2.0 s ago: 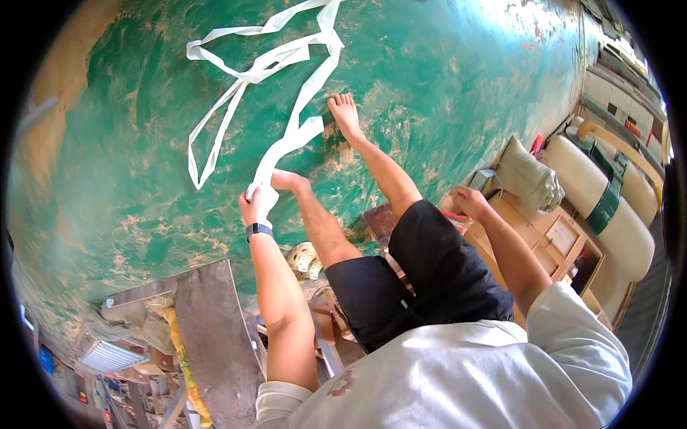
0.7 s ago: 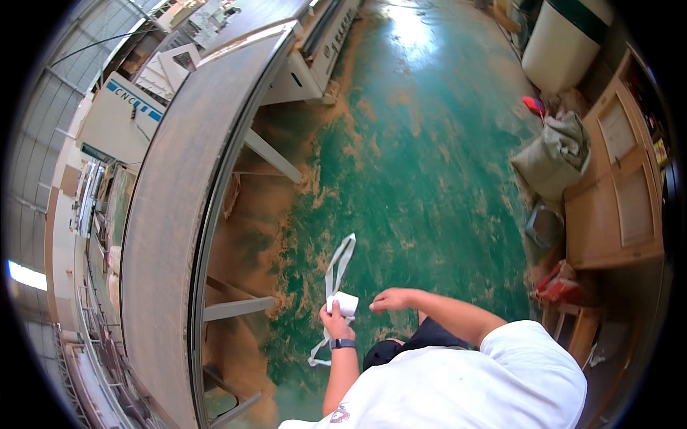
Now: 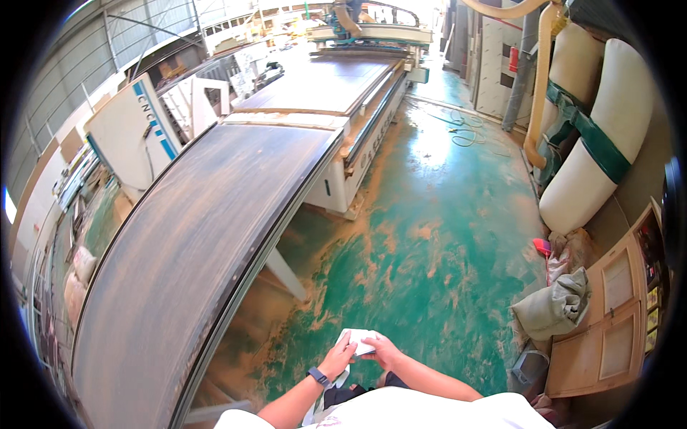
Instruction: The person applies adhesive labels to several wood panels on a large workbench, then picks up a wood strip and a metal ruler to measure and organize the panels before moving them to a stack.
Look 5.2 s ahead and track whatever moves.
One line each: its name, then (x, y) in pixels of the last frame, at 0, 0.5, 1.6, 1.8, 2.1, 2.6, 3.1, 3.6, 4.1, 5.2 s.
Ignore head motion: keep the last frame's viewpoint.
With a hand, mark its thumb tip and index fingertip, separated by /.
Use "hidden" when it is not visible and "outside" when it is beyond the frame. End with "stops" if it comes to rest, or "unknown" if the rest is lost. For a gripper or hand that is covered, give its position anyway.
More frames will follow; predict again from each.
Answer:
white label roll with trailing backing strip: (361, 341) (399, 243) (423, 145) (417, 132) (397, 114) (390, 92) (382, 89) (380, 90) (372, 88) (372, 90)
left hand: (355, 345)/(351, 333) (342, 236)/(334, 230) (351, 135)/(346, 134) (388, 126)/(388, 131) (393, 109)/(397, 113) (388, 89)/(389, 90) (379, 91)/(378, 93) (378, 98)/(371, 96) (369, 90)/(362, 91) (365, 93)/(365, 95)
right hand: (364, 340)/(360, 337) (404, 239)/(398, 241) (426, 141)/(422, 143) (421, 128)/(417, 130) (398, 116)/(398, 117) (392, 78)/(388, 79) (377, 72)/(374, 74) (367, 75)/(364, 77) (359, 77)/(357, 80) (356, 78)/(354, 83)

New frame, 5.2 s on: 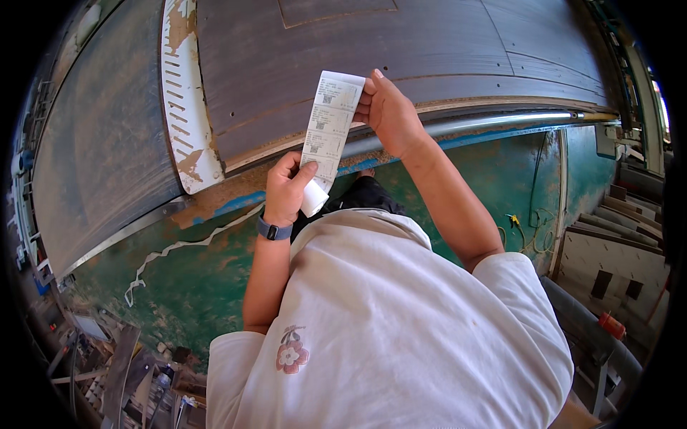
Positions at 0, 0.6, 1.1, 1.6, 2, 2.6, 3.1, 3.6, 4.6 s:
white label roll with trailing backing strip: (313, 197) (313, 206) (303, 214) (306, 207) (297, 213) (288, 185) (275, 176) (265, 186) (270, 168)
long thin wood strip: (462, 103) (462, 103) (462, 103) (462, 103) (462, 103) (462, 103) (428, 109) (422, 106) (406, 120)
white adhesive label: (337, 93) (315, 169) (384, 82) (379, 97) stops
white adhesive label: (330, 120) (315, 157) (306, 181) (304, 169) (297, 178) (128, 221) stops
left hand: (314, 164)/(315, 163) (306, 175)/(310, 171) (298, 188)/(302, 181) (298, 176)/(300, 164) (291, 188)/(294, 178) (272, 166)/(275, 161) (248, 157)/(253, 161) (234, 171)/(245, 169) (250, 147)/(261, 144)
right hand: (373, 73)/(340, 86) (316, 167)/(317, 154) (389, 90)/(391, 87) (331, 154)/(328, 139) (300, 180)/(296, 167) (303, 149)/(301, 138) (422, 130)/(415, 114) (393, 118)/(384, 109) (406, 115)/(409, 103)

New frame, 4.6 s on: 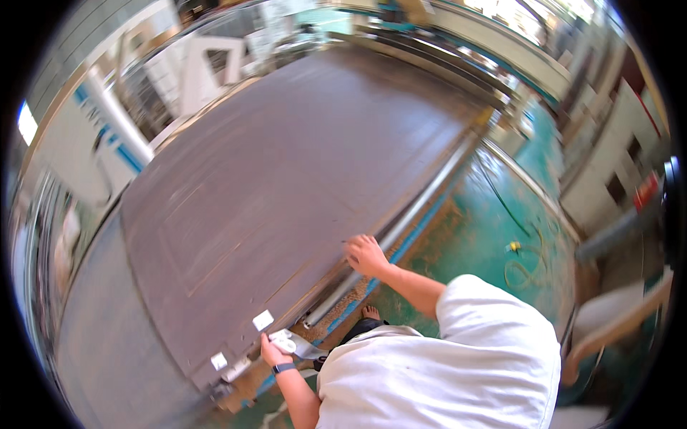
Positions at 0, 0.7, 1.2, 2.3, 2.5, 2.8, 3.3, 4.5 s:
white label roll with trailing backing strip: (284, 343) (268, 351) (254, 353) (330, 296) (340, 292) (341, 297) (340, 294) (407, 237)
long thin wood strip: (360, 261) (375, 228) (329, 245) (293, 254) stops
left hand: (262, 333)/(270, 329) (248, 341)/(255, 338) (229, 350)/(236, 345) (311, 295)/(309, 294) (322, 291)/(318, 288) (323, 290)/(321, 287) (322, 286)/(328, 282) (391, 227)/(395, 226)
right hand: (351, 259)/(347, 249) (391, 222)/(401, 215) (379, 200)/(379, 189) (394, 197)/(386, 201) (401, 197)/(392, 201) (398, 209)/(391, 211) (408, 208)/(403, 205) (447, 171)/(437, 157)

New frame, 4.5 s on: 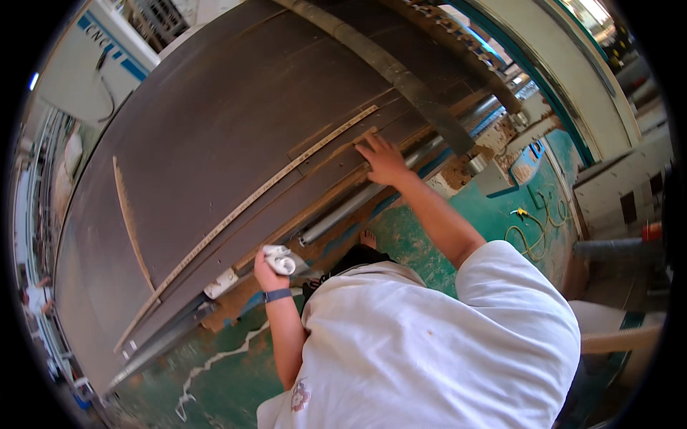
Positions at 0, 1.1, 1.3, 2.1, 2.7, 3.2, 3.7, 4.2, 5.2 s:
white label roll with trailing backing strip: (281, 261) (344, 266) (360, 273) (393, 418) outside outside outside outside outside
left hand: (262, 247)/(267, 247) (319, 266)/(317, 259) (339, 281)/(333, 275) (381, 428)/(380, 424) outside outside outside outside (202, 413)/(200, 404)
right hand: (371, 169)/(360, 145) (379, 153)/(355, 133) (377, 155)/(354, 135) (363, 172)/(338, 139) (331, 207)/(306, 185) (235, 402)/(235, 393) (174, 410)/(181, 413) (158, 396)/(160, 399) (206, 420)/(208, 412)

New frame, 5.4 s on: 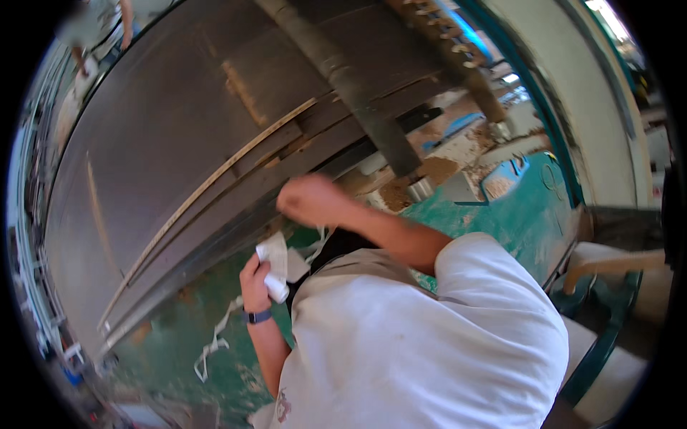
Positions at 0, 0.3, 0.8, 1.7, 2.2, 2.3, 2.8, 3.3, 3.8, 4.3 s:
white label roll with trailing backing strip: (276, 283) (291, 262) (281, 280) (270, 294) (257, 292) (258, 292) (263, 254) (271, 242) (271, 235) (274, 223)
white adhesive label: hidden (278, 219) (268, 242) (282, 168) (225, 202) stops
white adhesive label: hidden hidden hidden (259, 270) (241, 255) (239, 251) (277, 150) (400, 76) (392, 89) (388, 61)
left hand: (268, 265)/(266, 249) (281, 238)/(274, 219) (272, 255)/(272, 243) (255, 276)/(257, 272) (242, 268)/(242, 260) (247, 269)/(247, 263) (257, 234)/(259, 219) (263, 225)/(265, 216) (264, 218)/(266, 210) (263, 201)/(258, 188)
right hand: (286, 210)/(287, 207) (325, 137)/(322, 135) (278, 239)/(281, 235) (294, 171)/(293, 163) (249, 253)/(238, 237) (247, 249)/(237, 236) (286, 146)/(287, 145) (404, 72)/(401, 73) (384, 108)/(385, 90) (350, 107)/(343, 100)

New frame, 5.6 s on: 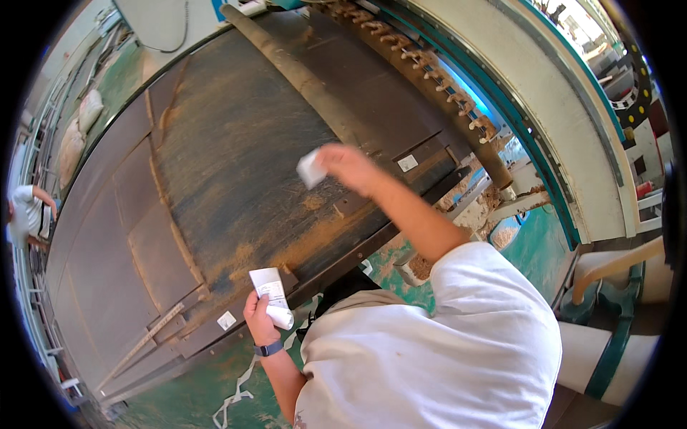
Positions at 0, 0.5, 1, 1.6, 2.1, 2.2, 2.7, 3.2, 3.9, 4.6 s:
white label roll with trailing backing strip: (279, 313) (272, 295) (276, 281) (273, 308) (274, 373) (266, 377) (242, 382) (222, 387) (189, 396) (175, 382)
white adhesive label: (227, 321) (227, 321) (227, 321) (227, 321) (224, 323) (226, 319) (252, 299) (240, 305) (222, 313) (222, 313)
white adhesive label: (311, 168) (420, 111) hidden hidden hidden hidden hidden hidden hidden hidden
white adhesive label: hidden hidden (260, 252) (245, 289) (254, 366) (243, 372) (218, 378) (196, 382) (147, 313) (156, 332)
short narrow dark wood panel: (223, 322) (223, 322) (223, 322) (223, 322) (213, 330) (215, 328) (233, 317) (196, 337) stops
left hand: (266, 298)/(266, 288) (258, 278)/(257, 269) (258, 260)/(255, 247) (264, 295)/(264, 287) (260, 369)/(254, 362) (253, 376)/(245, 368) (229, 380)/(220, 373) (208, 385)/(202, 378) (180, 388)/(176, 380) (165, 375)/(162, 368)
right hand: (320, 166)/(316, 166) (418, 116)/(417, 114) (362, 158)/(359, 155) (258, 285)/(252, 282) (244, 317)/(231, 310) (246, 315)/(226, 308) (248, 288)/(232, 280) (184, 330)/(180, 322) (155, 311)/(154, 310) (165, 351)/(162, 340)

